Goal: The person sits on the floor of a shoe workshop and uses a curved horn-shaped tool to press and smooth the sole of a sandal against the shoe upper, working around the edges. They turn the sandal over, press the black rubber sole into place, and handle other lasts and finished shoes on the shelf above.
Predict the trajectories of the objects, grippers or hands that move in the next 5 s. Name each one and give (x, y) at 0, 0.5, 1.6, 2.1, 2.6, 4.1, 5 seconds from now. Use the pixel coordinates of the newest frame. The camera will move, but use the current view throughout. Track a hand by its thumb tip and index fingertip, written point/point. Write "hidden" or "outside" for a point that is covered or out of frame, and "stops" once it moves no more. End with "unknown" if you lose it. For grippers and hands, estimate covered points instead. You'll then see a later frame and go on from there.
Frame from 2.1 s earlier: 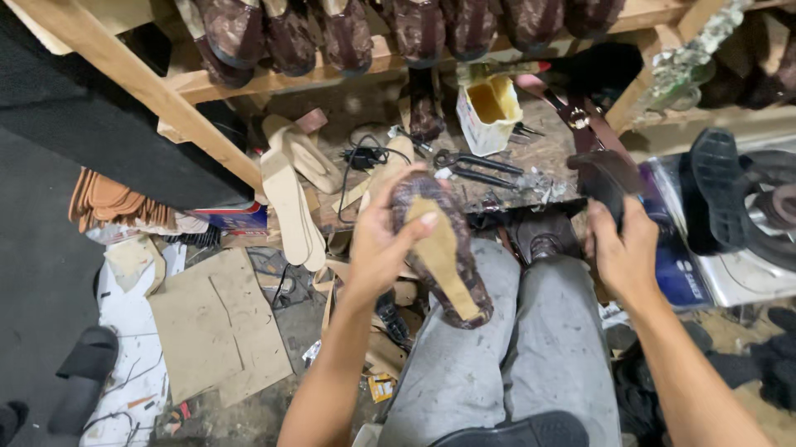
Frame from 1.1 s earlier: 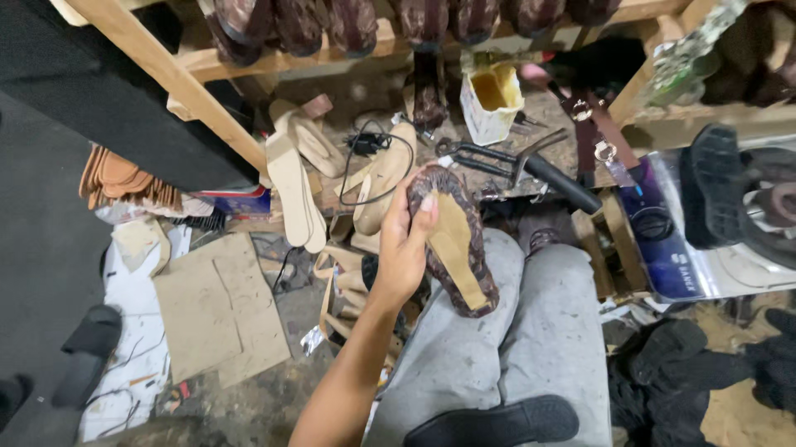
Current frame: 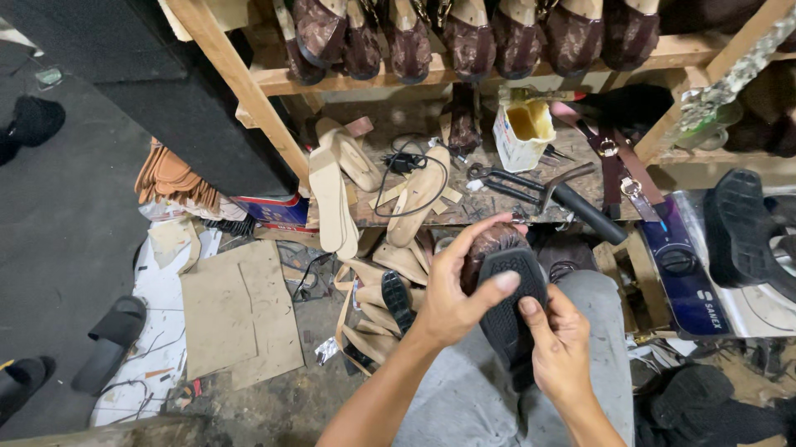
brown patterned shoe on a wooden last: (490, 248) (493, 249) (484, 252) (469, 264) (461, 256) (540, 302) (549, 382)
black rubber sole: (514, 313) (512, 307) (495, 302) (449, 287) (443, 276) (532, 335) outside
left hand: (511, 277)/(507, 219) (515, 264)/(512, 222) (490, 242)/(497, 224) (433, 231)/(437, 211) (422, 223)/(427, 209) (484, 326)/(474, 304) (537, 424)/(526, 394)
right hand: (526, 302)/(518, 296) (524, 300)/(517, 302) (500, 287)/(498, 301) (469, 304)/(475, 326) (467, 290)/(478, 311) (589, 372)/(605, 346) outside/(585, 409)

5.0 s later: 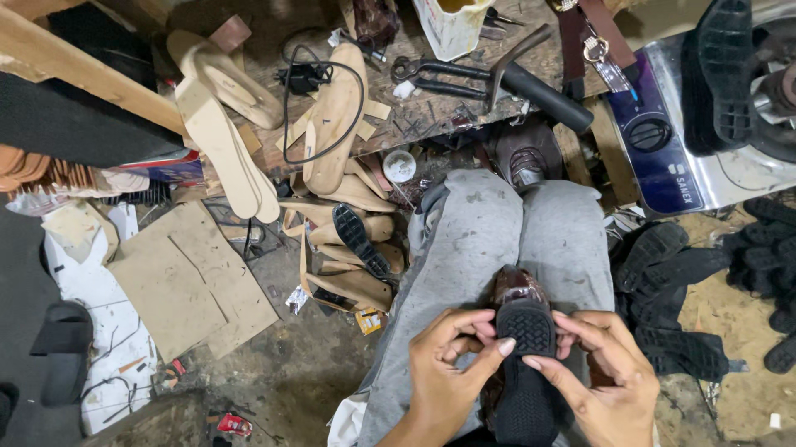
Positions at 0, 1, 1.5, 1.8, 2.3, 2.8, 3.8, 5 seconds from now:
brown patterned shoe on a wooden last: (515, 298) (510, 299) (506, 319) (566, 301) (525, 255) (468, 247) (501, 245) (498, 244)
black rubber sole: (526, 372) (521, 365) (521, 387) (572, 342) (529, 301) (473, 279) (501, 272) (495, 265)
left hand: (506, 346)/(492, 318) (505, 331)/(493, 316) (534, 354)/(515, 278) (573, 362)/(553, 277) (543, 322)/(545, 266) (472, 293)/(458, 245) (485, 287)/(484, 237) (531, 269)/(533, 232)
right hand: (533, 363)/(554, 316) (523, 355)/(546, 307) (533, 382)/(558, 267) (571, 369)/(644, 288) (546, 306)/(580, 279) (493, 284)/(510, 265) (535, 277)/(553, 259) (548, 264)/(555, 230)

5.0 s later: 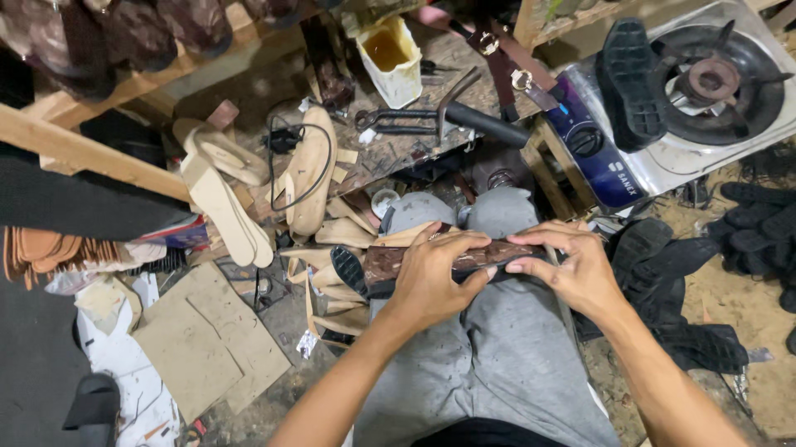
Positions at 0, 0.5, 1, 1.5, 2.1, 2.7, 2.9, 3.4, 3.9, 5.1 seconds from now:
brown patterned shoe on a wooden last: (463, 257) (465, 252) (475, 220) (462, 258) (470, 256) (453, 256) (442, 252) (450, 259) (470, 251) (445, 252)
black rubber sole: (463, 277) (464, 275) (471, 243) (451, 301) (462, 298) (443, 290) (434, 286) (456, 286) (478, 279) (451, 285)
left hand: (492, 274)/(488, 242) (514, 283)/(513, 235) (470, 256)/(443, 201) (463, 310)/(459, 265) (461, 299)/(454, 272) (445, 292)/(426, 269) (416, 290)/(403, 258) (431, 299)/(427, 264) (461, 290)/(450, 277) (435, 284)/(422, 250)
right hand: (512, 270)/(513, 238) (536, 261)/(524, 245) (482, 271)/(509, 213) (481, 302)/(488, 289) (484, 303)/(502, 281) (460, 293)/(478, 271) (443, 294)/(457, 271) (485, 297)/(482, 233) (505, 281)/(503, 242) (479, 279)/(487, 236)

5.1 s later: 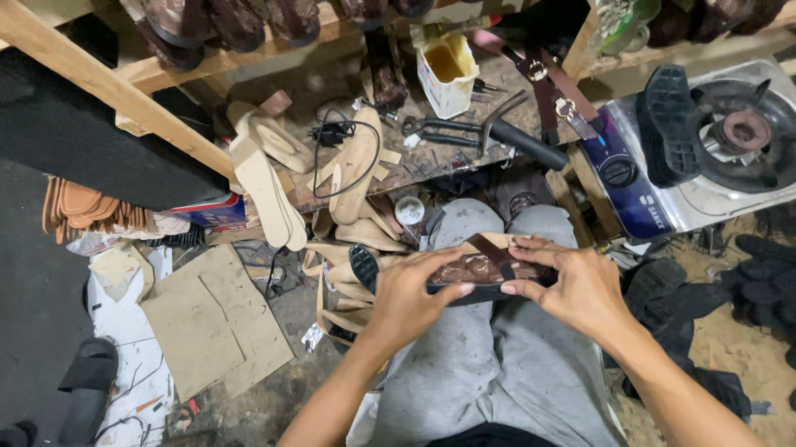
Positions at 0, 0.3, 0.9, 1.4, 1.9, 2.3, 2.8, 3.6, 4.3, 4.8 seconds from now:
brown patterned shoe on a wooden last: (480, 261) (468, 265) (457, 260) (487, 321) (505, 339) (497, 342) (494, 342) (476, 355) (474, 325) (481, 361)
black rubber sole: (483, 293) (464, 294) (458, 284) (490, 341) (504, 361) (496, 358) (494, 355) (499, 332) (492, 320) (506, 357)
cobbler's hammer with curved head and black handle: (516, 138) (516, 138) (516, 138) (516, 138) (516, 138) (516, 138) (516, 138) (516, 138) (512, 139) (615, 377)
left hand: (470, 289)/(461, 256) (438, 290)/(433, 260) (395, 267)/(399, 250) (489, 309)/(481, 286) (503, 321)/(506, 310) (494, 343)/(488, 312) (490, 376)/(479, 301) (432, 283)/(454, 254) (482, 323)/(473, 269) (482, 262)/(492, 279)
right hand: (508, 292)/(519, 252) (498, 292)/(509, 252) (494, 318)/(475, 229) (506, 306)/(503, 268) (516, 318)/(510, 297) (504, 343)/(510, 305) (499, 386)/(509, 300) (503, 410)/(502, 331) (520, 159)/(516, 118) (579, 345)/(580, 322)

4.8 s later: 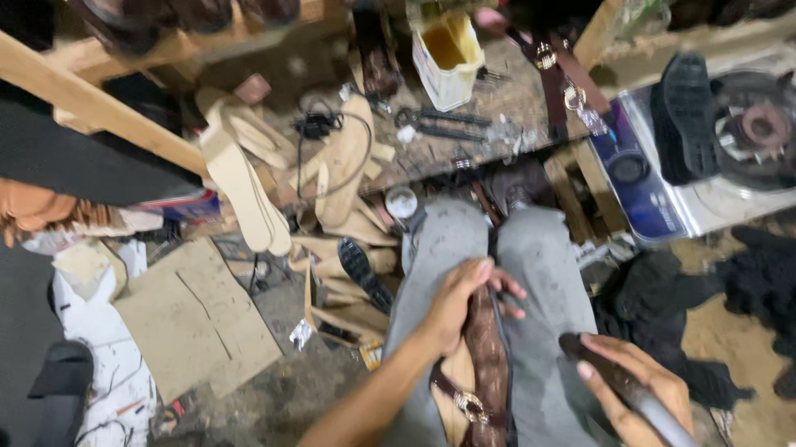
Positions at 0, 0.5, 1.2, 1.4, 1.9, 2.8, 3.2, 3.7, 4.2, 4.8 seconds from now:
brown patterned shoe on a wooden last: (480, 370) (494, 381) (501, 386) (505, 382) (508, 383) (515, 390) (505, 372) (552, 302) (527, 320) (521, 324)
black rubber sole: (507, 366) (525, 375) (530, 381) (534, 376) (538, 378) (543, 374) (534, 369) (590, 310) (589, 362) (594, 396)
cobbler's hammer with curved head and black handle: (628, 397) (590, 436) (606, 389) (601, 374) (601, 360) (609, 290) (604, 303) (666, 419) outside outside
left hand: (482, 265)/(492, 282) (504, 257)/(529, 300) (500, 262)/(532, 307) (502, 262)/(533, 307) (501, 268)/(535, 312) (511, 279)/(541, 318) (501, 246)/(538, 276) (588, 215)/(630, 248) (605, 288)/(619, 333) (613, 331)/(618, 362)
right hand: (584, 353)/(585, 329) (587, 401)/(570, 374) (580, 382)/(576, 369) (586, 363)/(575, 353) (579, 353)/(576, 343) (559, 310)/(556, 299) (569, 285)/(555, 270) (659, 373)/(650, 336) (657, 420)/(650, 389) (642, 420)/(635, 390)

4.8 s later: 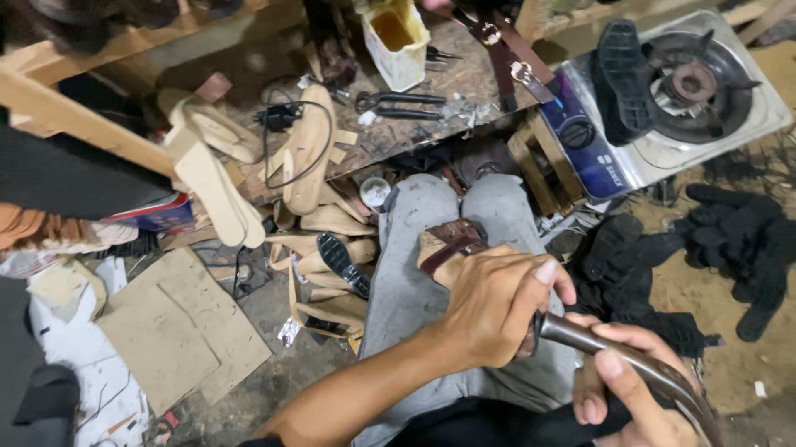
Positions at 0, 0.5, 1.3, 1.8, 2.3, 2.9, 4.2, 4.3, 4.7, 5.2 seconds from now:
brown patterned shoe on a wooden last: (470, 273) (473, 301) (480, 299) (477, 290) (478, 293) (484, 305) (492, 309) (488, 303) (487, 350) (479, 345)
black rubber sole: (537, 328) (498, 311) (509, 300) (507, 290) (508, 292) (515, 303) (524, 305) (521, 299) (518, 350) (509, 344)
cobbler's hammer with curved head and black handle: (616, 385) (573, 378) (627, 438) (636, 426) (627, 401) (614, 354) (583, 268) (585, 280) (584, 357) (574, 357)
left hand: (545, 265)/(559, 298) (452, 284)/(464, 250) (481, 302)/(465, 281) (487, 307)/(450, 292) (494, 316)/(460, 294) (499, 329)/(462, 306) (504, 331)/(470, 306) (501, 322)/(470, 298) (462, 323)/(450, 291) (488, 272)/(485, 263)
right hand: (590, 352)/(584, 328) (572, 361)/(562, 330) (609, 422)/(594, 393) (581, 403)/(579, 383) (580, 373)/(580, 359) (568, 337)/(566, 327) (520, 264)/(520, 248) (532, 266)/(536, 253) (571, 323)/(550, 314) (559, 327)/(546, 312)

